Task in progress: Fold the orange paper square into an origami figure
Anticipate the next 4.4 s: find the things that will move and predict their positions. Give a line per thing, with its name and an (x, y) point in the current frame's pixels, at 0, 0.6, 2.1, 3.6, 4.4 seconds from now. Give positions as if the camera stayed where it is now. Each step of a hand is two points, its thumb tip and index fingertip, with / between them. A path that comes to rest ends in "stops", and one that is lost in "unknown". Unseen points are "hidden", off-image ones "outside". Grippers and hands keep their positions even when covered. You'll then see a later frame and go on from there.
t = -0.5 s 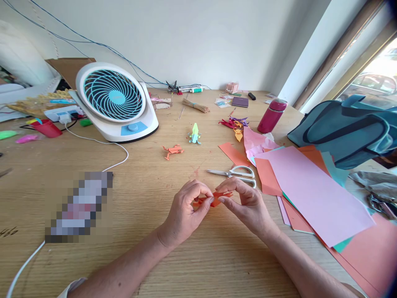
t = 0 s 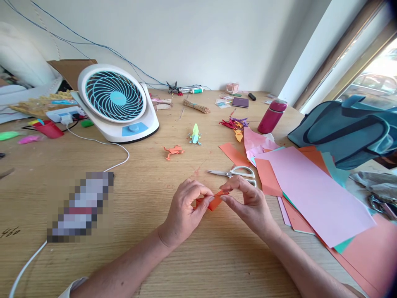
partly folded orange origami paper: (215, 200) (216, 203) (217, 197) (212, 202) (215, 217)
left hand: (211, 194)/(211, 201) (211, 195)/(215, 196) (211, 192)/(211, 197) (199, 193)/(207, 197) (214, 225)/(218, 218)
right hand: (221, 195)/(222, 192) (222, 194)/(224, 194) (227, 189)/(229, 192) (223, 204)/(211, 200) (225, 228)/(213, 222)

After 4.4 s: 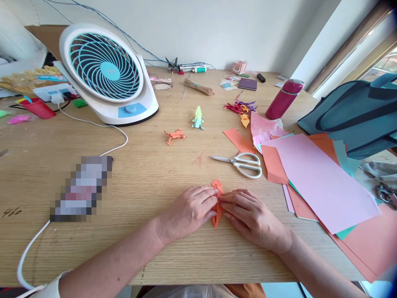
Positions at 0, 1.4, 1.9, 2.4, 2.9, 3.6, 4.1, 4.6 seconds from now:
partly folded orange origami paper: (218, 203) (216, 205) (216, 208) (218, 206) (217, 206) (216, 225) (214, 223) (215, 210)
left hand: (216, 211)/(220, 203) (216, 233)/(220, 194) (203, 225)/(218, 201) (204, 227)/(219, 202) (208, 228)/(223, 206) (228, 195)/(233, 170) (232, 192)/(235, 170) (223, 175)/(224, 154)
right hand: (228, 213)/(216, 208) (227, 230)/(219, 198) (227, 247)/(216, 217) (223, 260)/(211, 229) (222, 258)/(212, 231) (224, 258)/(211, 232) stops

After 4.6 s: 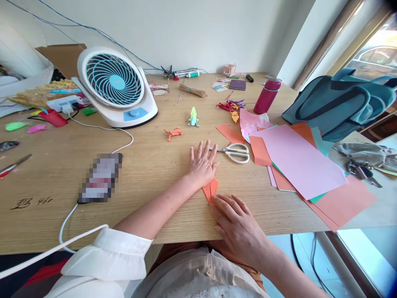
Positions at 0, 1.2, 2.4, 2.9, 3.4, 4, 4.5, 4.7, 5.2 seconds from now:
partly folded orange origami paper: (211, 190) (201, 190) (205, 167) (207, 171) (212, 163) (215, 159) (210, 153) (211, 153) (214, 155)
left hand: (217, 163)/(217, 145) (198, 160)/(201, 160) (203, 159)/(198, 165) (204, 162)/(200, 168) (207, 163)/(199, 169) (212, 171)/(206, 178) (209, 168)/(204, 175) (209, 169)/(205, 175) (214, 169)/(210, 179)
right hand: (219, 224)/(208, 207) (207, 186)/(212, 187) (206, 156)/(212, 160) (205, 159)/(212, 165) (214, 150)/(219, 158) (219, 146)/(222, 153) (210, 154)/(216, 164) (210, 154)/(216, 164) (217, 151)/(204, 149)

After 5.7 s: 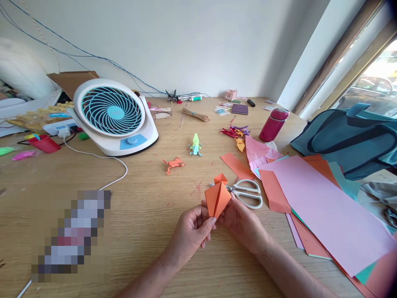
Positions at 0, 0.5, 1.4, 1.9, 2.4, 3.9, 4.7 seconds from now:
partly folded orange origami paper: (218, 197) (212, 193) (215, 197) (215, 197) (214, 198) (205, 218) (200, 213)
left hand: (217, 218)/(211, 225) (216, 213)/(210, 221) (219, 217)/(212, 225) (219, 217)/(213, 225) (221, 218)/(213, 226) (208, 209)/(202, 219) (203, 202)/(200, 211)
right hand: (232, 192)/(212, 202) (225, 195)/(211, 210) (221, 200)/(212, 220) (220, 200)/(213, 221) (221, 201)/(212, 222) (203, 229)/(214, 240) (200, 240)/(216, 251)

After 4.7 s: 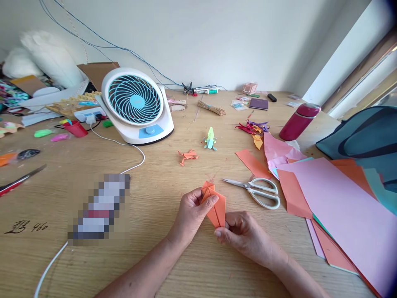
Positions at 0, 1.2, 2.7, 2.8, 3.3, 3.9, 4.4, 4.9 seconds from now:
partly folded orange origami paper: (215, 205) (222, 192) (235, 204) (236, 205) (229, 196) (224, 196) (224, 198) (225, 209)
left hand: (218, 195)/(214, 204) (232, 209)/(224, 214) (235, 220)/(238, 221) (235, 220)/(237, 221) (230, 204)/(228, 209) (226, 201)/(223, 206) (222, 207)/(222, 206) (224, 212)/(230, 202)
right hand: (214, 231)/(229, 243) (217, 220)/(233, 229) (240, 200)/(230, 185) (241, 200)/(232, 185) (242, 198)/(239, 178) (234, 204)/(228, 188) (239, 202)/(230, 199) (233, 207)/(226, 207)

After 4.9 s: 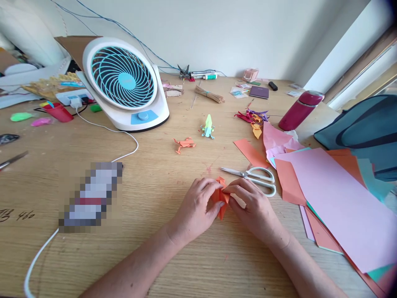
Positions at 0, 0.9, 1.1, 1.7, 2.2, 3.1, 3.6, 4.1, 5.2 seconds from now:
partly folded orange origami paper: (221, 197) (223, 213) (223, 213) (223, 214) (224, 215) (224, 213) (221, 206) (223, 209) (223, 212)
left hand: (220, 200)/(226, 190) (221, 205)/(226, 206) (220, 203)/(224, 205) (221, 205)/(221, 207) (221, 204)/(221, 208) (216, 224)/(231, 213) (231, 252)/(235, 222) (227, 260)/(232, 224) (222, 266)/(234, 226)
right hand: (230, 195)/(222, 195) (232, 206)/(228, 209) (233, 205)/(230, 209) (235, 207)/(237, 213) (233, 205)/(234, 209) (232, 204)/(228, 198) (235, 203)/(228, 194) (237, 206)/(237, 211) (239, 222)/(224, 214)

